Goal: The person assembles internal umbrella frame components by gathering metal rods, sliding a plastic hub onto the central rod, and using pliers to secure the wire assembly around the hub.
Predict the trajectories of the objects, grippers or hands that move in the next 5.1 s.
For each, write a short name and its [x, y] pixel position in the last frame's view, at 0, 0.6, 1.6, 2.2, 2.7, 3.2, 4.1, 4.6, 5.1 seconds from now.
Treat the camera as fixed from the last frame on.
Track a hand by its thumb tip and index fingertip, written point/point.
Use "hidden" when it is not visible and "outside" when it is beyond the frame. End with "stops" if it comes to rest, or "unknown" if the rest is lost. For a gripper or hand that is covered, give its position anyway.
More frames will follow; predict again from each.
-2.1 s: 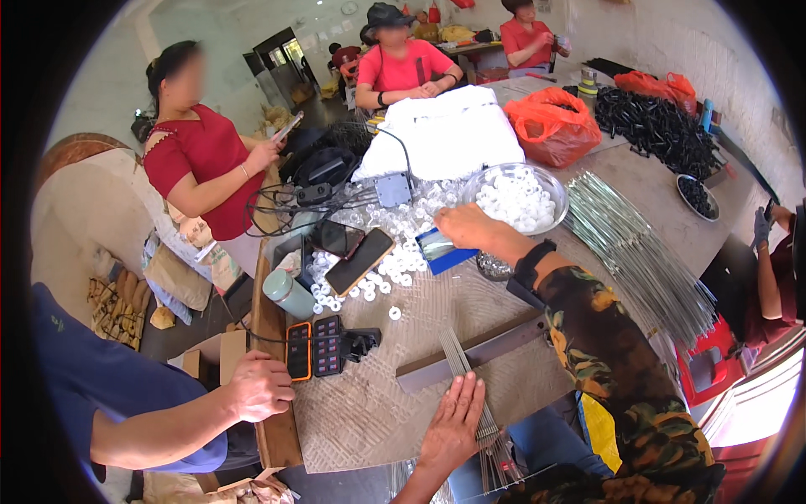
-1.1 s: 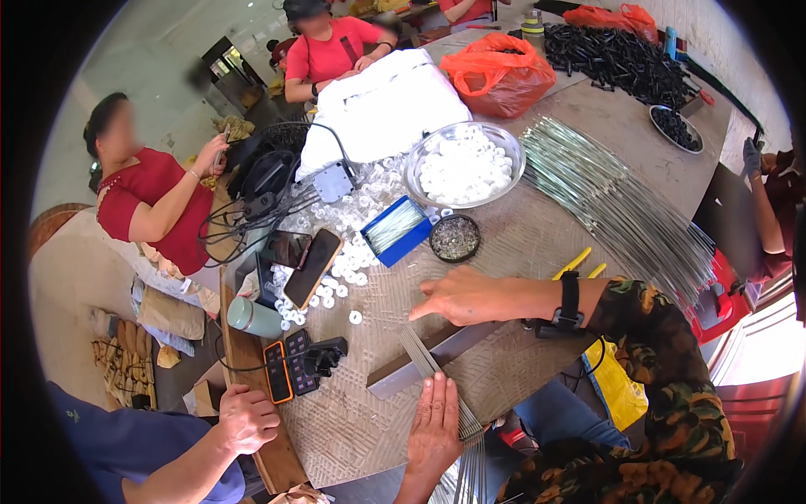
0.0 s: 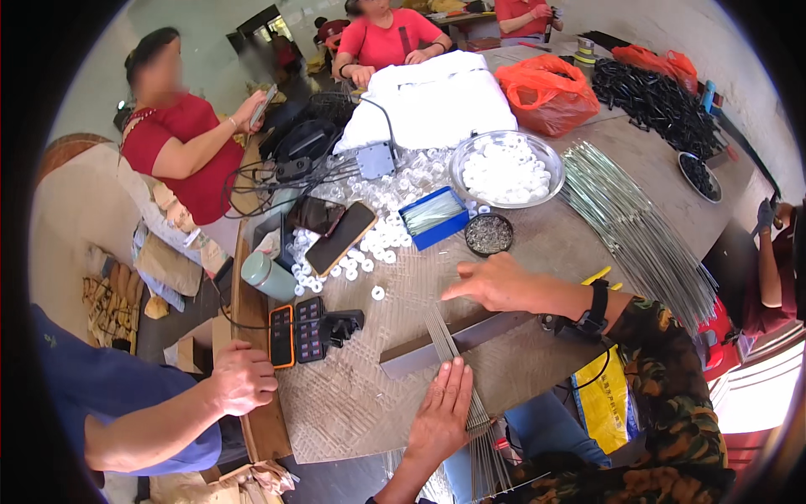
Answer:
bundle of metal umbrella ribs: [469, 397] [471, 394] [464, 401] [461, 405] [465, 399] [472, 398] [467, 401] [538, 478] [518, 426]
thin binding wire: hidden hidden [434, 303] [432, 304] [418, 301] [440, 301] hidden hidden hidden
left hand: [485, 419]/[464, 372] [480, 423]/[467, 370] [486, 420]/[464, 375] [484, 422]/[457, 374] [489, 423]/[463, 372] [484, 425]/[477, 374] [478, 412]/[474, 369] [544, 469]/[529, 447] [534, 462]/[532, 465]
right hand: [475, 296]/[446, 299] [476, 295]/[449, 300] [473, 302]/[443, 300] [462, 298]/[449, 295] [452, 303]/[434, 297] [464, 294]/[457, 286] [477, 448]/[460, 439] outside [515, 438]/[509, 429]

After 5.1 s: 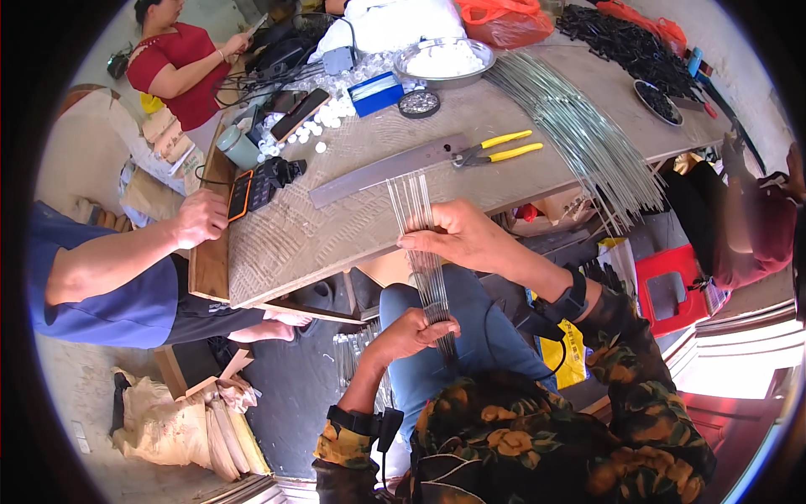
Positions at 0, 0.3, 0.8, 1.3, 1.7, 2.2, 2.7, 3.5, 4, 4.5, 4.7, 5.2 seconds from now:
bundle of metal umbrella ribs: [424, 262] [425, 267] [402, 268] [409, 259] [410, 267] [407, 265] [394, 284] [389, 279] [389, 283] [380, 284] [376, 279] [377, 297]
white plastic hub: [320, 147] [320, 147] [320, 147] [320, 147] [320, 162] [348, 244] [341, 248] [338, 242] [339, 245] [322, 236] [320, 238] [313, 260]
thin binding wire: hidden hidden hidden [406, 209] [403, 217] [397, 220] [388, 232] [385, 227] [383, 233] [357, 255] [366, 251] [351, 260]
left hand: [453, 327]/[454, 336] [455, 321]/[458, 329] [441, 325]/[449, 332] [337, 221]/[342, 212] [317, 172]/[317, 163] [368, 263]/[357, 244] [355, 263]/[344, 244] [347, 252]/[341, 237] [351, 257]/[343, 239] [327, 257]/[325, 243] [322, 260]/[321, 244] [309, 288]/[314, 262]
right hand: [405, 247]/[405, 246] [403, 231]/[405, 240] [374, 239]/[375, 245] [393, 244]/[392, 249] [389, 251]/[390, 255] [392, 256]/[393, 258] [380, 277]/[382, 279] [376, 272]/[380, 273] [373, 280]/[376, 278] [358, 286]/[362, 275] [349, 278]/[355, 267] [350, 291]/[347, 280]

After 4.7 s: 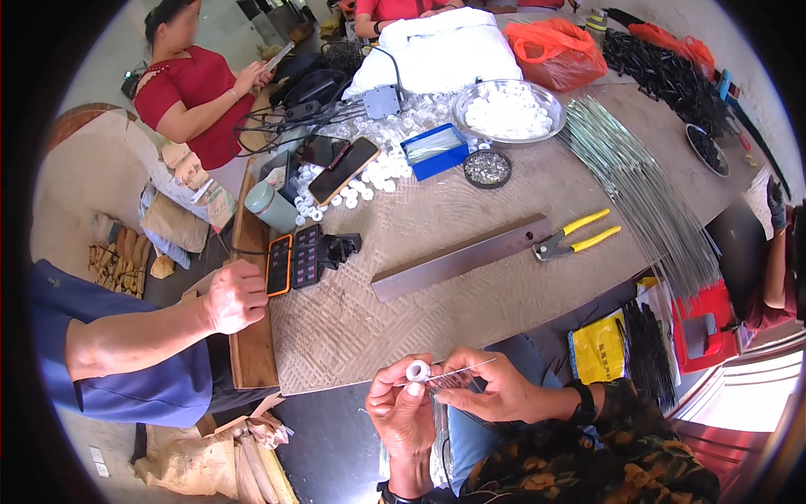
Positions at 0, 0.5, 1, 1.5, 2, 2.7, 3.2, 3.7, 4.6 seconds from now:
bundle of metal umbrella ribs: [469, 396] [474, 420] [470, 427] [462, 435] [459, 441] [457, 459] [478, 456] [423, 471] [420, 465]
white plastic hub: [417, 372] [414, 402] [415, 408] [403, 423] [402, 434] [412, 464] [441, 466] [384, 480] [379, 474]
thin binding wire: [460, 369] [446, 384] [445, 386] [434, 398] [424, 415] [433, 428] [467, 460] [410, 474] [397, 463]
left hand: [416, 388]/[407, 362] [404, 420]/[405, 387] [405, 426]/[402, 394] [391, 435]/[397, 406] [388, 443]/[394, 416] [398, 467]/[414, 445] [451, 473]/[432, 441] [399, 481]/[378, 465] [389, 474]/[384, 457]
right hand: [439, 395]/[443, 381] [446, 416]/[441, 402] [444, 413]/[437, 411] [434, 425]/[432, 420] [436, 435]/[430, 424] [443, 461]/[435, 453] [456, 469]/[462, 456] [415, 488]/[408, 475] [408, 477]/[407, 462]

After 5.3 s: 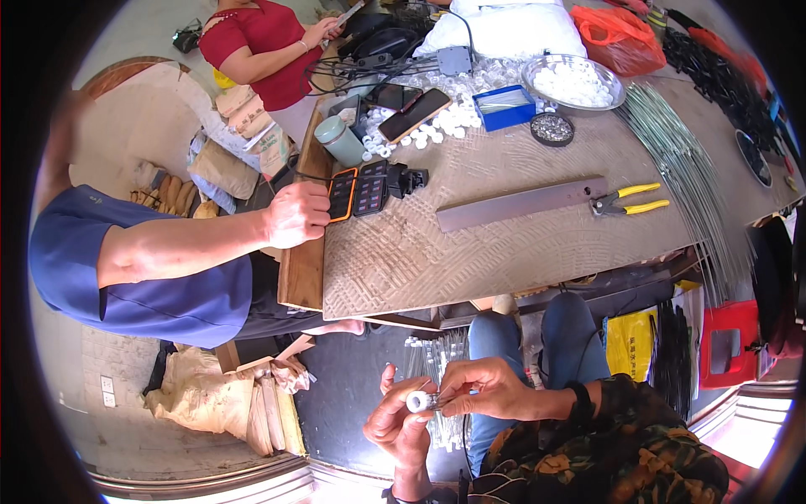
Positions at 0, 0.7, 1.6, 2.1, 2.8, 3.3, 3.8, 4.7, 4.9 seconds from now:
bundle of metal umbrella ribs: [461, 401] [461, 404] [465, 413] [465, 416] [455, 410] [445, 411] [458, 418] [433, 408] [434, 406]
white plastic hub: [418, 402] [422, 409] [431, 418] [429, 422] [422, 418] [394, 425] [408, 430] [357, 421] [357, 420]
thin binding wire: [436, 398] [439, 399] [447, 417] [446, 415] [436, 410] [408, 417] [426, 423] [365, 409] [364, 408]
left hand: [432, 410]/[423, 386] [431, 417]/[430, 386] [443, 429]/[443, 398] [440, 431]/[437, 401] [450, 413]/[434, 396] [417, 423]/[397, 402] [439, 434]/[417, 406] [378, 415]/[364, 399] [374, 414]/[362, 399]
right hand: [445, 417]/[440, 404] [451, 415]/[443, 403] [456, 427]/[453, 415] [456, 430]/[453, 420] [457, 424]/[448, 414] [450, 421]/[442, 410] [468, 427]/[465, 424] [472, 414]/[464, 395] [468, 408]/[468, 385]

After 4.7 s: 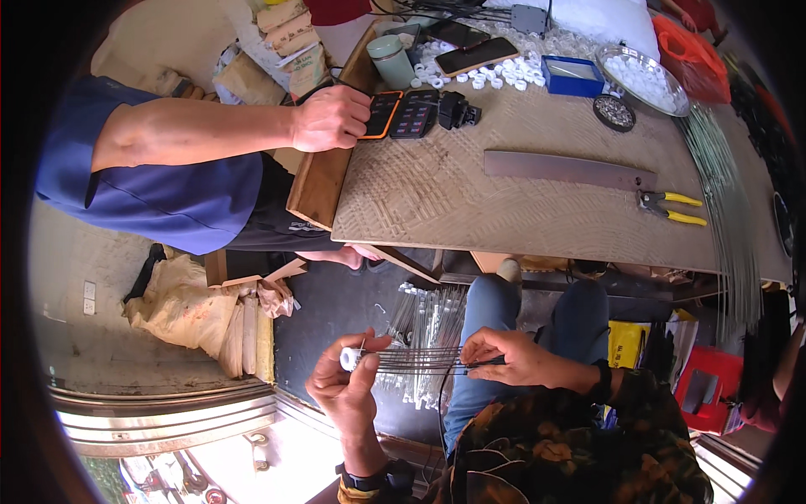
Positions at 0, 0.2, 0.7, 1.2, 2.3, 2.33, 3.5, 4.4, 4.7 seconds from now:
bundle of metal umbrella ribs: [435, 360] [434, 358] [427, 365] [444, 375] [513, 374] [517, 376] [553, 382] [555, 367] [550, 367]
white plastic hub: [350, 359] [350, 358] [349, 370] [372, 385] [505, 358] [511, 358] [543, 370] [543, 356] [538, 356]
yellow-handled pliers: [664, 207] [664, 207] [664, 207] [664, 207] [664, 207] [664, 207] [675, 341] [625, 346] [612, 349]
thin binding wire: [363, 346] [360, 345] [361, 356] [390, 381] hidden hidden [562, 375] [562, 362] [556, 360]
left hand: [376, 356]/[363, 335] [370, 355]/[360, 334] [370, 364]/[359, 346] [397, 383]/[381, 350] [537, 357]/[530, 347] [541, 360]/[537, 348] [553, 386]/[559, 347] [554, 381]/[564, 321] [544, 369]/[565, 320]
right hand: [470, 377]/[466, 353] [466, 369]/[472, 344] [468, 375]/[474, 365] [477, 385]/[480, 374] [597, 291]/[596, 284] [623, 270]/[624, 263] [667, 336]/[667, 306] [624, 349]/[631, 330] [611, 352]/[617, 334]

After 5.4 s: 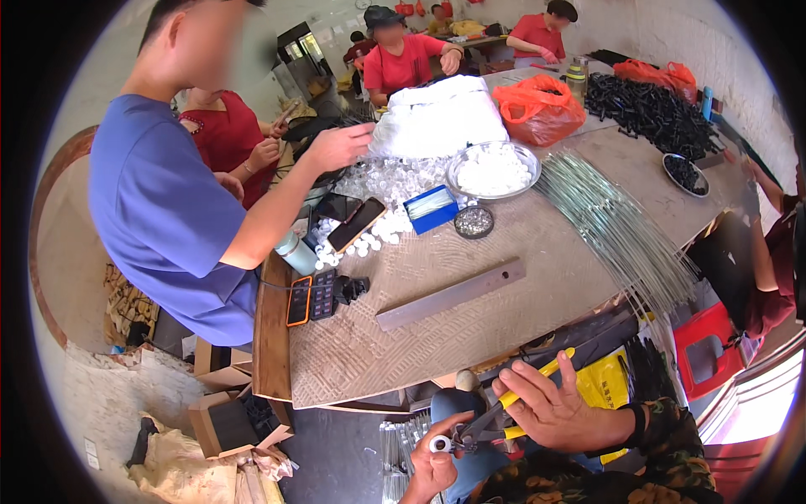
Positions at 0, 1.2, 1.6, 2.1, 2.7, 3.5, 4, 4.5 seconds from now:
bundle of metal umbrella ribs: [453, 450] [462, 455] [471, 439] [443, 459] [450, 449] [432, 470] stops
white plastic hub: [440, 445] [448, 454] [457, 437] [429, 458] [393, 476] [366, 496] [363, 492] [372, 493]
yellow-handled pliers: [509, 415] [511, 415] [515, 412] [498, 427] [475, 412] [452, 444] [448, 444] [454, 443]
thin binding wire: [455, 444] [463, 449] [472, 432] [444, 453] hidden hidden hidden hidden
left hand: [439, 457]/[461, 413] [492, 468]/[472, 421] [491, 462]/[487, 402] [430, 471]/[451, 426] [409, 489]/[426, 476] outside/[397, 486] outside/[392, 482] outside/[402, 490]
right hand: [518, 412]/[516, 396] [521, 408]/[512, 388] [543, 414]/[532, 404] [516, 420]/[513, 404] [470, 442]/[460, 425] [455, 460]/[450, 446] [450, 460]/[447, 446] [456, 464]/[453, 446]

